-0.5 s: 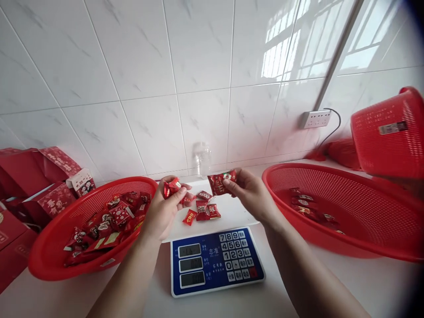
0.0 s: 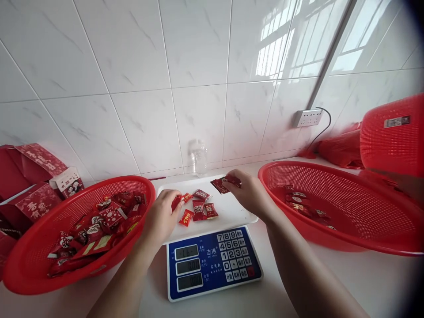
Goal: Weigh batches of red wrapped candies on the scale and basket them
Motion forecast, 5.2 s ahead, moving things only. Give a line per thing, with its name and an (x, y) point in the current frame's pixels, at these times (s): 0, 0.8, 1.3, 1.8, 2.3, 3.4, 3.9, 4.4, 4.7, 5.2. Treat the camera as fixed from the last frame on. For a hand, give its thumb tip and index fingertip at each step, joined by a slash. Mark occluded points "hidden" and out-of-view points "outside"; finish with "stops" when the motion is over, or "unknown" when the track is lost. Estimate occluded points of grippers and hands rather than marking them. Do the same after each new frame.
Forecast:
dark red snack packet: (224, 184) (225, 187) (222, 194) (216, 198) (213, 199) hidden (216, 200) (218, 199) (213, 186) (181, 198)
shiny red snack packet: (176, 201) (175, 203) (178, 209) (170, 196) (172, 197) (188, 204) (156, 196) (170, 210) (175, 211) (177, 215)
left hand: (181, 200)/(182, 196) (171, 205)/(184, 196) (170, 212)/(184, 209) (173, 196)/(175, 192) (177, 196)/(176, 195) (196, 203)/(195, 197) (160, 182)/(158, 179) (172, 193)/(175, 188) (176, 193)/(179, 189) (184, 197)/(181, 192)
right hand: (225, 182)/(227, 185) (225, 183)/(222, 181) (224, 190)/(218, 177) (216, 199)/(208, 188) (214, 198)/(209, 185) (202, 195)/(207, 194) (216, 203)/(210, 194) (218, 205)/(214, 201) (217, 182)/(212, 180) (197, 201)/(191, 191)

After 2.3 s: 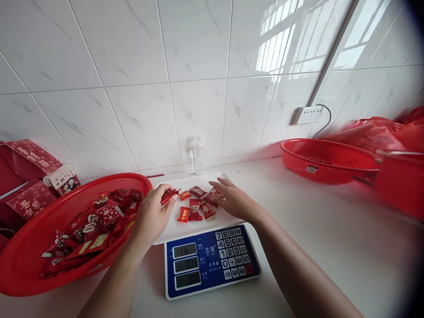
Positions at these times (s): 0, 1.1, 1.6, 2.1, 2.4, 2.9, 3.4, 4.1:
dark red snack packet: (212, 197) hidden (214, 198) (217, 197) (211, 184) (179, 197) hidden hidden
shiny red snack packet: (170, 195) (186, 203) (153, 195) (167, 209) (172, 210) (174, 214) hidden hidden
left hand: (175, 195)/(174, 193) (194, 202)/(194, 195) (157, 180)/(155, 177) (170, 191)/(172, 186) (173, 191)/(177, 187) (181, 195)/(179, 190) (126, 217)/(128, 214) (112, 227)/(109, 224)
right hand: (213, 196)/(208, 183) (201, 194)/(205, 193) (215, 201)/(209, 192) (216, 203)/(213, 199) (216, 180)/(211, 178) (195, 200)/(190, 189) (205, 192)/(201, 182) (202, 197)/(197, 187)

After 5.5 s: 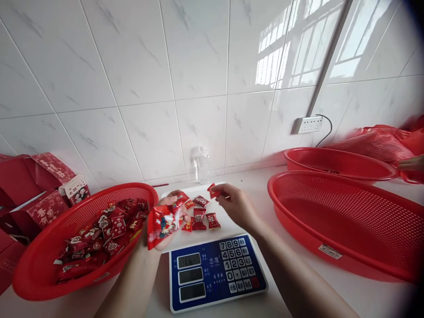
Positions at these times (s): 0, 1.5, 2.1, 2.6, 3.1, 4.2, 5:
small orange-red candy: (189, 204) (189, 204) (189, 204) (189, 204) (189, 204) (179, 203) (235, 186)
red candy with yellow lettering: (187, 224) (187, 224) (187, 224) (187, 224) (187, 224) (174, 218) hidden
narrow maroon candy: (201, 201) (201, 201) (201, 201) (201, 201) (201, 201) (183, 209) hidden
large red cartoon snack packet: (164, 223) (173, 223) (135, 240) (65, 272) (73, 278) (68, 287) (115, 252)
tiny red candy: (213, 191) (217, 197) (217, 196) (210, 202) (203, 208) hidden hidden
right hand: (218, 197)/(210, 195) (218, 198)/(215, 193) (228, 191)/(224, 182) (186, 233)/(184, 204) (202, 200)/(201, 201) (171, 219)/(177, 199) (231, 188)/(231, 187)

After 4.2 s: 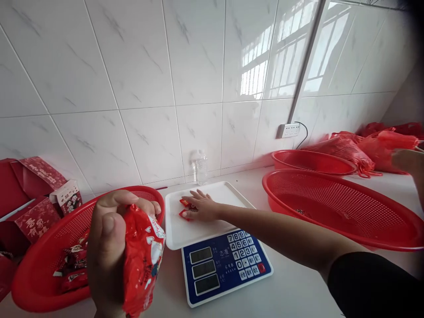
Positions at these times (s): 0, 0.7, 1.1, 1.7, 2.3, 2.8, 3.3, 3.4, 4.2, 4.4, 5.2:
small orange-red candy: (185, 202) (237, 183) hidden hidden hidden hidden hidden hidden hidden hidden hidden
large red cartoon snack packet: (142, 258) (162, 234) (182, 219) (201, 214) hidden hidden hidden hidden hidden hidden hidden
left hand: (114, 211)/(133, 204) (146, 193)/(156, 196) (173, 186)/(178, 189) (198, 201)/(191, 192) (120, 235)/(107, 222) (116, 231)/(113, 227) unknown
right hand: (181, 218)/(182, 199) (234, 185)/(233, 184) (277, 194)/(278, 191) (207, 200)/(204, 197) (232, 185)/(227, 177) (231, 190)/(225, 183) (228, 193)/(223, 187) (226, 195)/(222, 188) (226, 196)/(221, 191) (226, 195)/(220, 191) (223, 197)/(217, 192)

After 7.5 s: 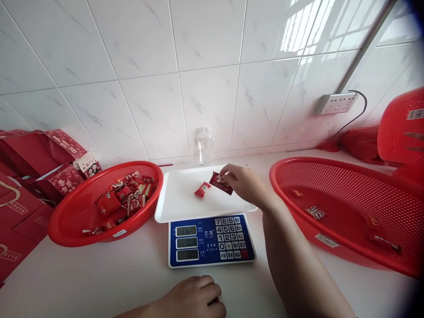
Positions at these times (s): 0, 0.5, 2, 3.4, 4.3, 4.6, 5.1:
dark red picture packet: (222, 183) (219, 187) (214, 194) stops
left hand: (219, 317)/(218, 308) (191, 197)/(203, 193) (136, 205)/(134, 199) (168, 177)/(171, 178) (126, 217)/(132, 201) (125, 217)/(131, 205) (128, 199)/(125, 196)
right hand: (225, 176)/(220, 180) (221, 184)/(217, 186) (212, 193)/(204, 187) (215, 189)/(209, 181) (212, 193)/(205, 184) stops

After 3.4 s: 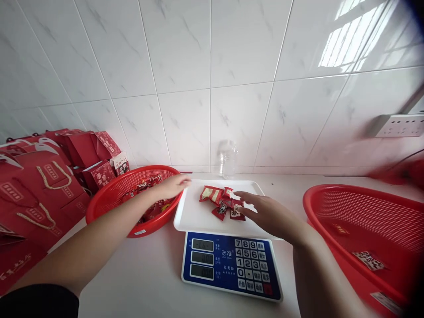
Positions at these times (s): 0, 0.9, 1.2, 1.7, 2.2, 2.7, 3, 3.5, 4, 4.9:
dark red cartoon candy packet: hidden hidden hidden hidden (197, 195) (232, 181) (230, 193) (229, 195) (229, 198) hidden
dark red cartoon candy packet: hidden hidden hidden hidden (185, 204) (195, 185) (187, 184) (214, 198) (204, 211) (204, 211)
small pink-red candy pack: hidden hidden hidden hidden (171, 188) (175, 178) (167, 178) (201, 195) (191, 191) (202, 199)
left hand: (190, 184)/(192, 185) (146, 216)/(153, 201) (145, 216)/(151, 204) (151, 199)/(148, 195) (190, 193)/(188, 185) (197, 175)/(192, 162) (186, 173)/(183, 166) (215, 195)/(215, 182) (203, 193)/(202, 198) (208, 200)/(209, 204)
right hand: (238, 205)/(232, 195) (235, 209)/(227, 197) (235, 209)/(227, 197) (237, 207)/(228, 196) (221, 202)/(214, 185) (243, 187)/(236, 186) (233, 192)/(228, 186) (219, 197)/(215, 194) (227, 197)/(221, 189) (233, 218)/(225, 201)

